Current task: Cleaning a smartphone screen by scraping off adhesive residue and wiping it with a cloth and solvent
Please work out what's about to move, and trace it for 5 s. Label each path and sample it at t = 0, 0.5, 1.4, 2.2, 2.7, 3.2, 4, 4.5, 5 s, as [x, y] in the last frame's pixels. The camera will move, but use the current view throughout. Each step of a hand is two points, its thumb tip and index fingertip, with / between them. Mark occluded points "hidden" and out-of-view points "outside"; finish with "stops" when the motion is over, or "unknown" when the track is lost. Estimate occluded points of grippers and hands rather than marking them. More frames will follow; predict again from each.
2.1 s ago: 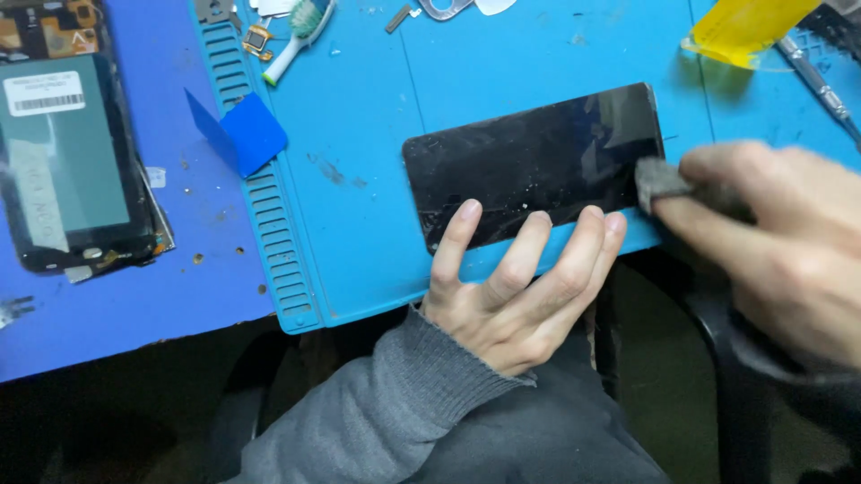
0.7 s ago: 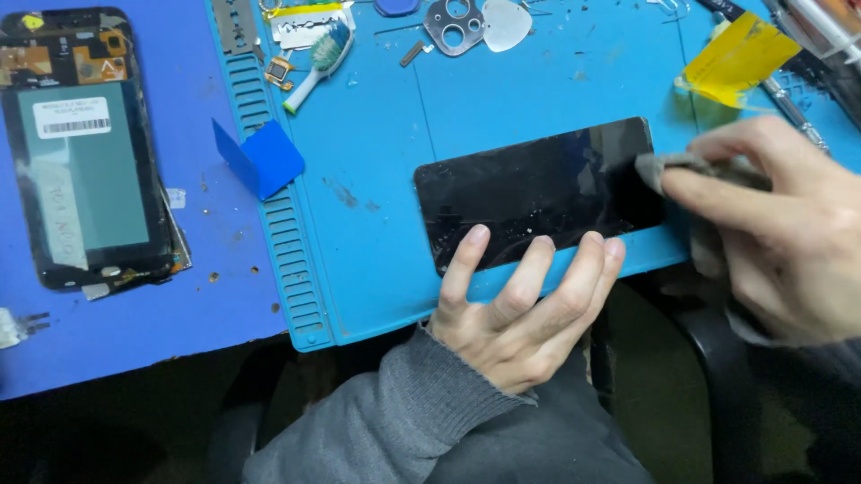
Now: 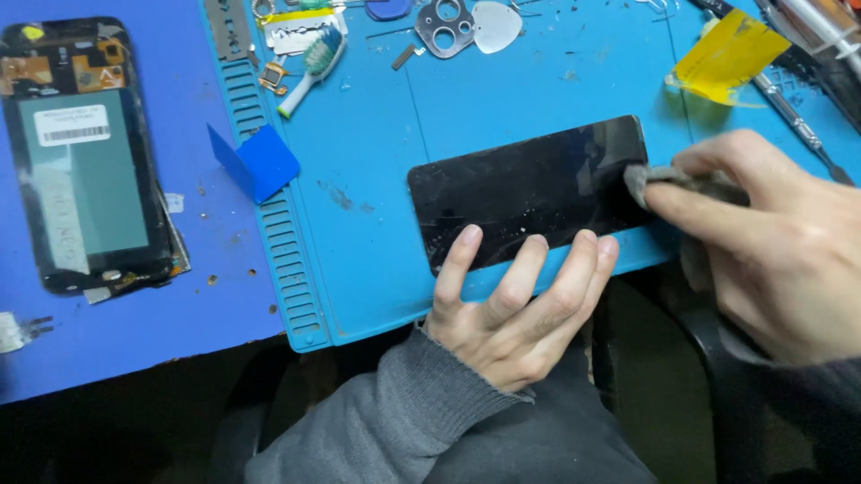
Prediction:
gray cleaning cloth: [670, 184] [671, 206] [714, 232] [674, 213] [656, 219] [625, 224] [626, 223] [640, 208] [666, 194]
left hand: [598, 272]/[609, 246] [599, 261]/[607, 243] [593, 299]/[600, 276] [466, 290]/[479, 255] [461, 302]/[479, 255] [464, 298]/[476, 256] [475, 270]/[483, 268] [475, 266]/[477, 272] [474, 277]/[477, 281]
right hand: [692, 205]/[655, 180] [710, 235]/[659, 211] [687, 283]/[701, 241] [668, 234]/[716, 257] [648, 237]/[704, 257] [673, 253]/[635, 233] [627, 245]/[620, 209] [633, 239]/[644, 188] [653, 262]/[676, 227]

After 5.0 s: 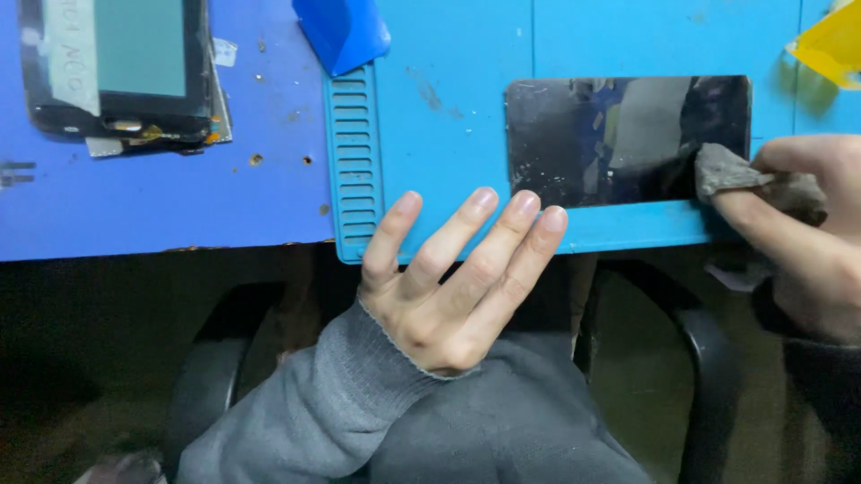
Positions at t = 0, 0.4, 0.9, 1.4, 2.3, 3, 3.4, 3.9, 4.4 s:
gray cleaning cloth: [737, 176] [639, 174] [675, 139] [668, 142] [685, 185] [697, 193] [697, 195] [705, 198] [715, 177]
left hand: [546, 217]/[560, 217] [538, 232]/[551, 211] [532, 245]/[549, 219] [539, 227]/[553, 213] [513, 261]/[543, 229] [538, 241]/[551, 225] [540, 238]/[554, 221] [545, 233]/[557, 220] [550, 233]/[566, 220]
right hand: [707, 244]/[736, 213] [655, 214]/[630, 184] [690, 198]/[655, 147] [685, 210]/[654, 150] [712, 254]/[678, 197] [678, 199]/[728, 238] [672, 202]/[740, 246] [675, 206]/[751, 254] [700, 201]/[737, 145]

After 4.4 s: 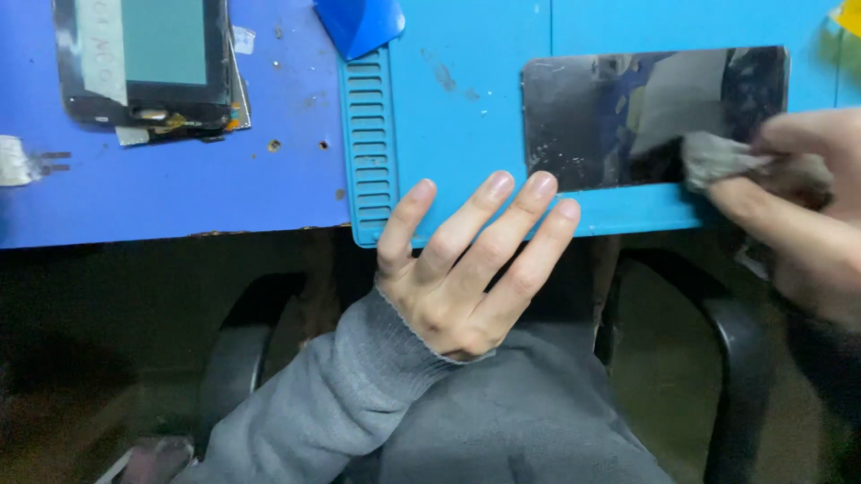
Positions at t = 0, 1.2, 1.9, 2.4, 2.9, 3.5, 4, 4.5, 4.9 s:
gray cleaning cloth: [732, 163] [698, 152] [707, 166] [645, 169] [608, 180] [665, 182] [682, 180] [646, 172] [657, 179]
left hand: [554, 220]/[570, 207] [549, 212]/[561, 204] [554, 216]/[565, 204] [529, 240]/[559, 201] [529, 248]/[553, 208] [537, 230]/[545, 211] [553, 229]/[556, 212] [535, 247]/[551, 209] [544, 237]/[551, 209]
right hand: [715, 188]/[756, 128] [703, 206]/[666, 172] [663, 174]/[756, 231] [697, 222]/[642, 179] [632, 205]/[605, 197] [646, 199]/[728, 219] [664, 205]/[718, 142] [712, 201]/[640, 195] [732, 225]/[645, 194]

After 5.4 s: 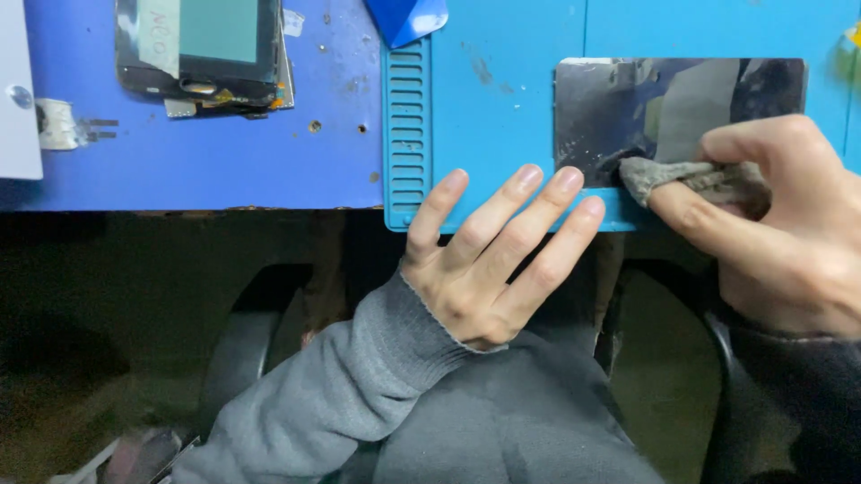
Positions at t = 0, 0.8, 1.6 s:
gray cleaning cloth: [675, 180] [702, 197] [636, 188]
right hand: [740, 200]/[668, 198] [676, 213]/[752, 253] [695, 232]/[635, 201]

